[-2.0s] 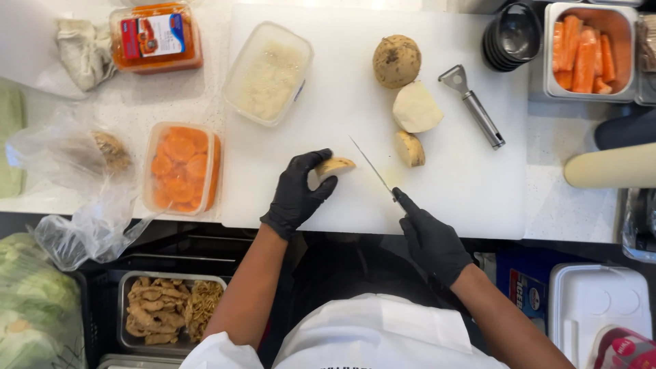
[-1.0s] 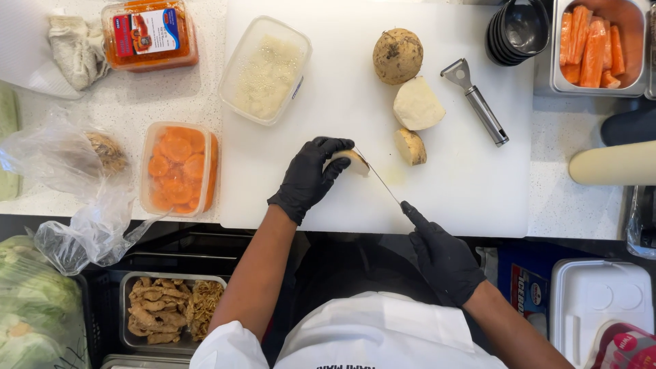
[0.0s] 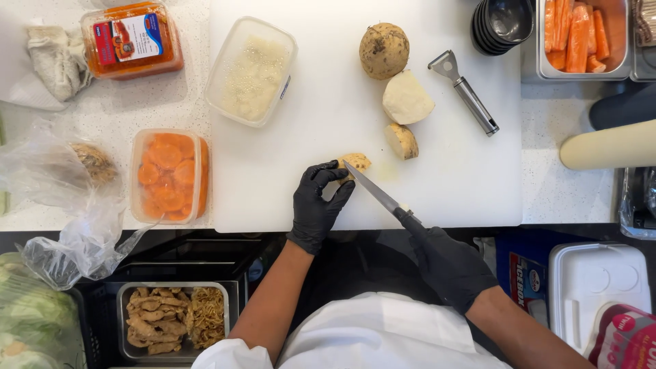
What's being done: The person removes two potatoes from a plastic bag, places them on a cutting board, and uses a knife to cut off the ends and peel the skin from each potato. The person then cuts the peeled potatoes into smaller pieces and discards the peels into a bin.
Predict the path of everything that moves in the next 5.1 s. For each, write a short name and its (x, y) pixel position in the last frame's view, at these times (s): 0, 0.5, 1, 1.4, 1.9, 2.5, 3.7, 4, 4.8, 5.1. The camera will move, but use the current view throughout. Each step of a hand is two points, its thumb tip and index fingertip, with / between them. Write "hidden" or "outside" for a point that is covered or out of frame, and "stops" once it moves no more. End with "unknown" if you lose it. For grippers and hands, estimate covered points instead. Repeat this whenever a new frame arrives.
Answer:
black-handled kitchen knife: (390, 203) (377, 165) (385, 193) (380, 196) (384, 181) (380, 171) (471, 210) (462, 207) (424, 217) (383, 206)
potato wedge: (352, 167) (350, 166) (354, 165) (352, 165) (349, 167) (354, 166) (335, 173) stops
left hand: (351, 183)/(343, 172) (350, 185)/(343, 173) (348, 178)/(341, 170) (347, 177)/(341, 169) (346, 179)/(341, 170) (352, 180)/(344, 168) (377, 171)/(367, 132) (403, 209)/(392, 169) (347, 186)/(323, 158) (338, 187)/(323, 162)
right hand: (415, 245)/(402, 207) (396, 200)/(389, 171) (409, 228)/(398, 200) (407, 236)/(396, 203) (407, 217)/(399, 191) (399, 203)/(391, 177) (490, 253)/(486, 226) (478, 242)/(475, 219) (441, 250)/(437, 216) (408, 247)/(397, 215)

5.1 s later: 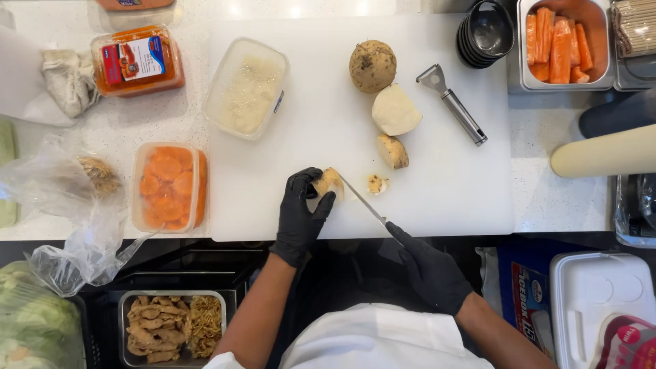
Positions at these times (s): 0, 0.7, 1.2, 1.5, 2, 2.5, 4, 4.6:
black-handled kitchen knife: (377, 214) (360, 203) (370, 202) (371, 210) (377, 206) (379, 211) (378, 212) (358, 198)
left hand: (333, 195)/(318, 171) (335, 193)/(322, 176) (340, 197)/(325, 183) (341, 197)/(325, 182) (337, 193)/(327, 174) (343, 194)/(330, 172) (336, 200)/(323, 179) (334, 199)/(325, 184)
right hand: (403, 254)/(392, 223) (381, 241)/(369, 205) (391, 234)/(381, 206) (391, 243)/(382, 212) (396, 242)/(389, 212) (399, 235)/(387, 209) (395, 246)/(387, 217) (372, 230)/(366, 206)

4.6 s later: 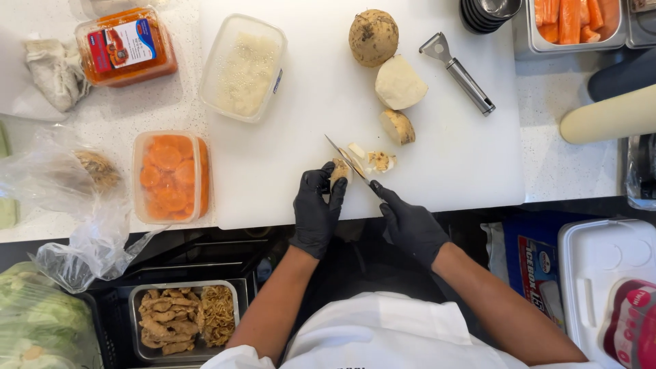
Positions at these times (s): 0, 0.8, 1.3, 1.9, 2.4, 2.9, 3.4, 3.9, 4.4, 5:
black-handled kitchen knife: (365, 179) (420, 206) (382, 191) (379, 201) (378, 201) (372, 187) (365, 190) (371, 187) (364, 185) (363, 187)
potato wedge: (339, 173) (330, 169) (338, 180) (327, 171) (323, 168) (327, 171) (329, 168) (327, 172) (324, 175) (318, 178)
left hand: (341, 181)/(331, 166) (341, 182)/(322, 155) (333, 187)/(326, 161) (338, 184)/(329, 165) (334, 183)/(329, 166) (334, 191)/(324, 177) (341, 180)/(327, 166) (332, 193)/(324, 177) (332, 189)/(325, 173) (327, 194)/(308, 181)
right hand: (381, 211)/(374, 187) (439, 253)/(435, 214) (402, 220)/(392, 190) (407, 234)/(389, 202) (404, 233)/(388, 204) (391, 215)/(381, 191) (384, 217)/(373, 191) (393, 216)/(379, 186) stops

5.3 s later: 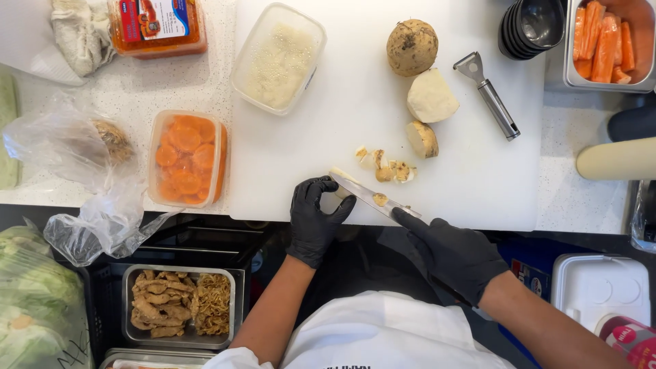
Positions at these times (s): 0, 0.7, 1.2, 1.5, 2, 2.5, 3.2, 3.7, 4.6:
black-handled kitchen knife: (385, 206) (391, 179) (481, 219) (462, 217) (460, 239) (459, 238) (446, 236) (395, 208) outside
potato wedge: (339, 187) (324, 154) (315, 152) (317, 167) (299, 170) (291, 192) stops
pile of potato peels: (387, 168) (387, 168) (387, 168) (387, 168) (387, 168) (387, 168) (397, 195) hidden hidden
left hand: (350, 199)/(332, 187) (335, 187)/(315, 166) (343, 157)/(318, 122) (329, 151)/(320, 147) (374, 179)/(357, 139) (372, 181)/(342, 137) (403, 208)/(405, 183) (401, 180)/(405, 172) outside
right hand: (414, 242)/(395, 211) (414, 216)/(403, 188) (490, 267)/(493, 232) (472, 258)/(475, 224) (475, 265)/(472, 238) (472, 269)/(473, 241) (452, 271)/(458, 241) (391, 242)/(399, 215) outside

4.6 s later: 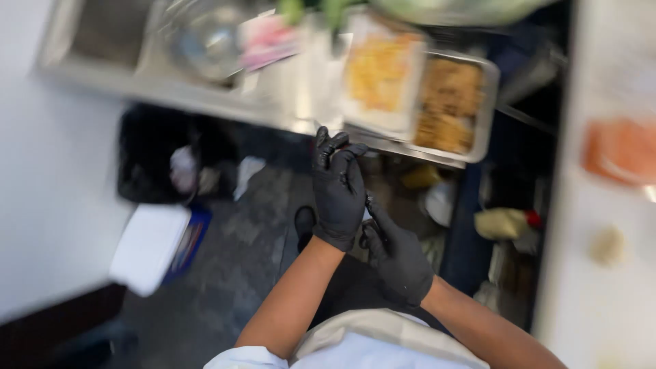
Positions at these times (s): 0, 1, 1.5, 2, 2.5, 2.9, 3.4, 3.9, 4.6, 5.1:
black-handled kitchen knife: (367, 211) (319, 181) outside outside outside outside outside outside outside outside
potato wedge: (608, 246) (608, 246) (608, 246) outside outside stops
left hand: (351, 160)/(362, 147) (295, 187)/(265, 140) outside outside outside outside outside outside outside outside
right hand: (368, 234)/(369, 198) (356, 212)/(324, 191) outside outside outside outside outside outside outside outside

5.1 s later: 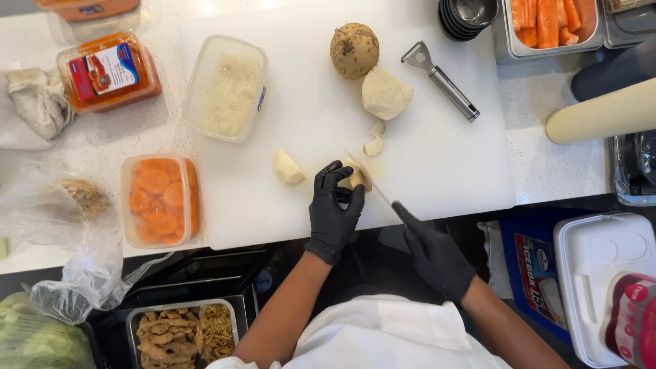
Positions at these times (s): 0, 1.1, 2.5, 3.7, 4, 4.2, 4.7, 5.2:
black-handled kitchen knife: (385, 199) (396, 199) (397, 223) (384, 202) (375, 192) (382, 201) (369, 184) (449, 206)
potato wedge: (357, 176) (358, 179) (351, 181) (348, 180) (347, 179) (343, 183) (343, 200) hidden
left hand: (360, 187)/(348, 169) (365, 194)/(357, 172) (354, 195)/(343, 176) (347, 193)/(341, 175) (349, 196)/(339, 177) (348, 196)/(336, 180) (345, 210)/(331, 191) (370, 198)/(370, 158)
right hand: (406, 235)/(397, 202) (425, 234)/(408, 202) (425, 255)/(407, 224) (409, 237)/(394, 204) (394, 224)/(384, 194) (407, 239)/(395, 209) (394, 220)/(382, 192) (473, 246)/(462, 214)

